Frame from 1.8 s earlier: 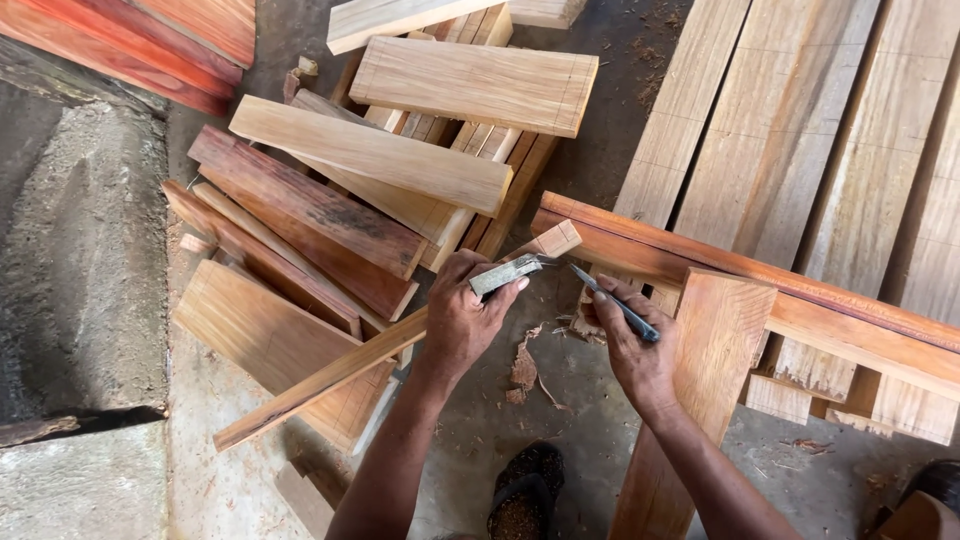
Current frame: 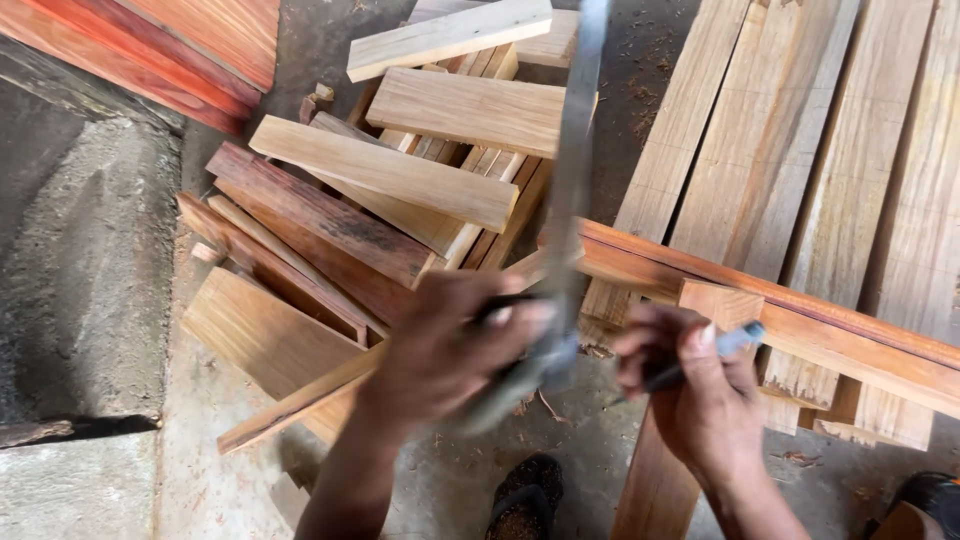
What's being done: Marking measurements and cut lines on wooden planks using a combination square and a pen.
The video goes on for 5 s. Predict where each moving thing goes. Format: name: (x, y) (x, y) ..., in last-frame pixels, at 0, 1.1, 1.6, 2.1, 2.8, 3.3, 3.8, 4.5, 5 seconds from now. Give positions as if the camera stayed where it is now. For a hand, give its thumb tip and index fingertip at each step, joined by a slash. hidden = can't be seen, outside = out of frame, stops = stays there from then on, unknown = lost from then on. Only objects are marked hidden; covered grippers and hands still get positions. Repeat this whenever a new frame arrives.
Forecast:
metal combination square: (558, 307) (573, 294) (558, 283) (559, 281) (558, 278) (556, 274) (564, 270) (594, 240) (680, 267)
blue pen: (693, 360) (646, 360) (622, 332) (623, 329) (623, 329) (650, 275) (594, 248) (686, 261) (730, 268)
long orange-brown wooden plank: (375, 360) (430, 364) (433, 362) (440, 362) (443, 361) (434, 361) (426, 370) (451, 346) (515, 298)
left hand: (488, 322)/(491, 310) (475, 384)/(434, 308) (568, 366)/(555, 280) (573, 348)/(567, 289) (573, 346)/(568, 287) (570, 348)/(566, 290) (573, 349)/(573, 288) (614, 331)/(606, 259) (651, 338)/(630, 287)
right hand: (696, 334)/(648, 329) (620, 336)/(603, 319) (601, 310)/(588, 299) (604, 309)/(587, 296) (603, 310)/(587, 297) (616, 263)/(612, 260) (575, 252)/(563, 242) (672, 287)/(650, 268) (705, 268)/(694, 263)

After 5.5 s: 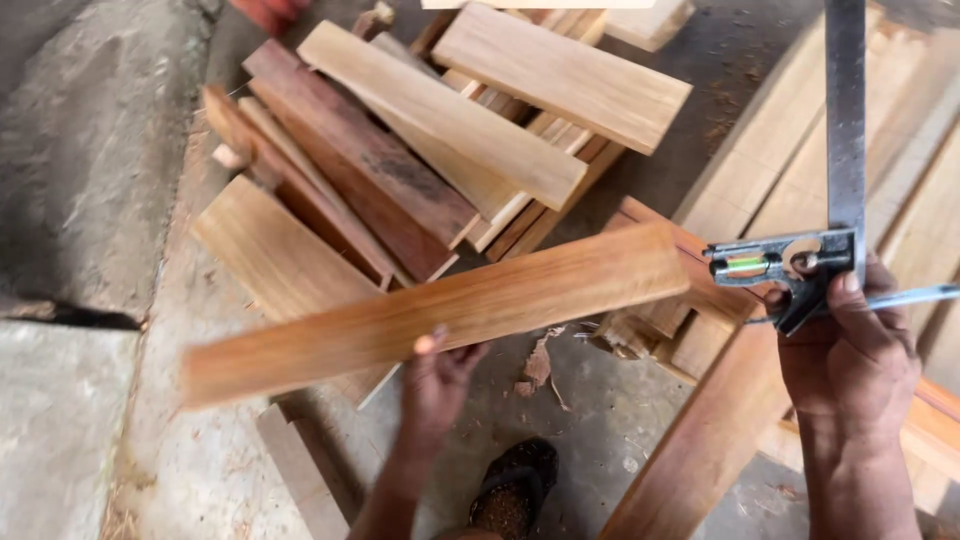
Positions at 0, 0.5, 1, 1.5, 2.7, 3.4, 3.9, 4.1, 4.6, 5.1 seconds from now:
metal combination square: (833, 225) (937, 226) (868, 235) (836, 241) (827, 283) (585, 302) (617, 289) (653, 350) (722, 463) (732, 469)
blue pen: (870, 303) (947, 313) (884, 313) (861, 315) (865, 390) (736, 243) (713, 262) (762, 372) (798, 506) (789, 531)
long orange-brown wooden plank: (442, 315) (473, 252) (466, 289) (457, 292) (587, 297) (499, 305) (485, 316) (508, 362) (523, 430) (561, 440)
left hand: (440, 332)/(446, 330) (450, 292)/(428, 272) (457, 312)/(439, 283) (439, 305)/(424, 296) (773, 326)/(803, 254) (556, 316)/(563, 303) (590, 275)/(589, 263) (631, 353)/(637, 348) (692, 429)/(670, 406) (688, 463)/(734, 451)
right hand: (843, 277)/(834, 260) (937, 281)/(930, 270) (872, 289)/(873, 257) (846, 295)/(844, 261) (801, 362)/(837, 306) (701, 273)/(703, 227) (690, 274)/(679, 276) (740, 382)/(735, 371) (780, 499)/(785, 486) (757, 500)/(758, 495)

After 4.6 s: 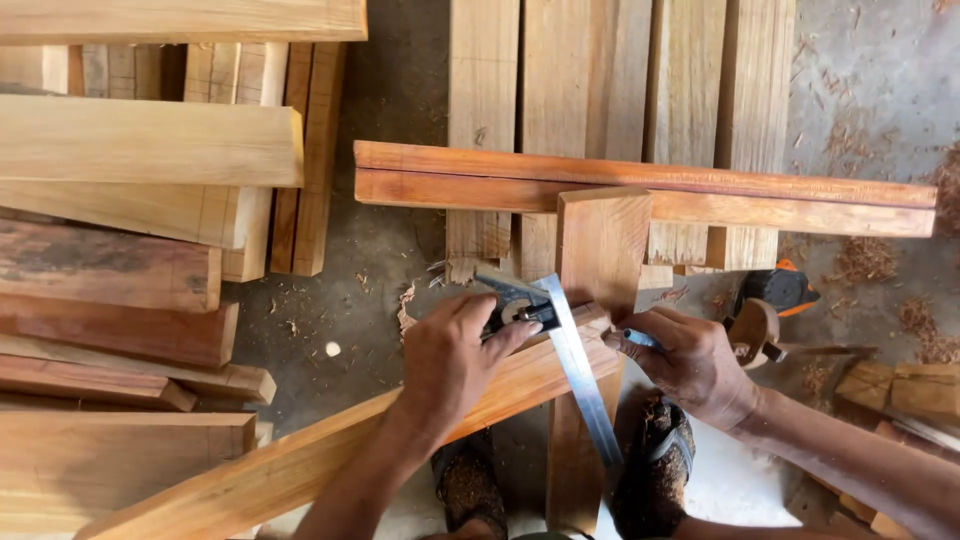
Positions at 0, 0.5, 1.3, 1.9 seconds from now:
blue pen: (633, 336) (635, 352) (635, 359) (633, 364)
long orange-brown wooden plank: (360, 442) (406, 422) stops
left hand: (527, 321)/(500, 307) (537, 350)/(566, 324) stops
right hand: (618, 339)/(619, 321) (603, 342)/(604, 334) (601, 357)/(599, 333) (599, 359)/(597, 336)

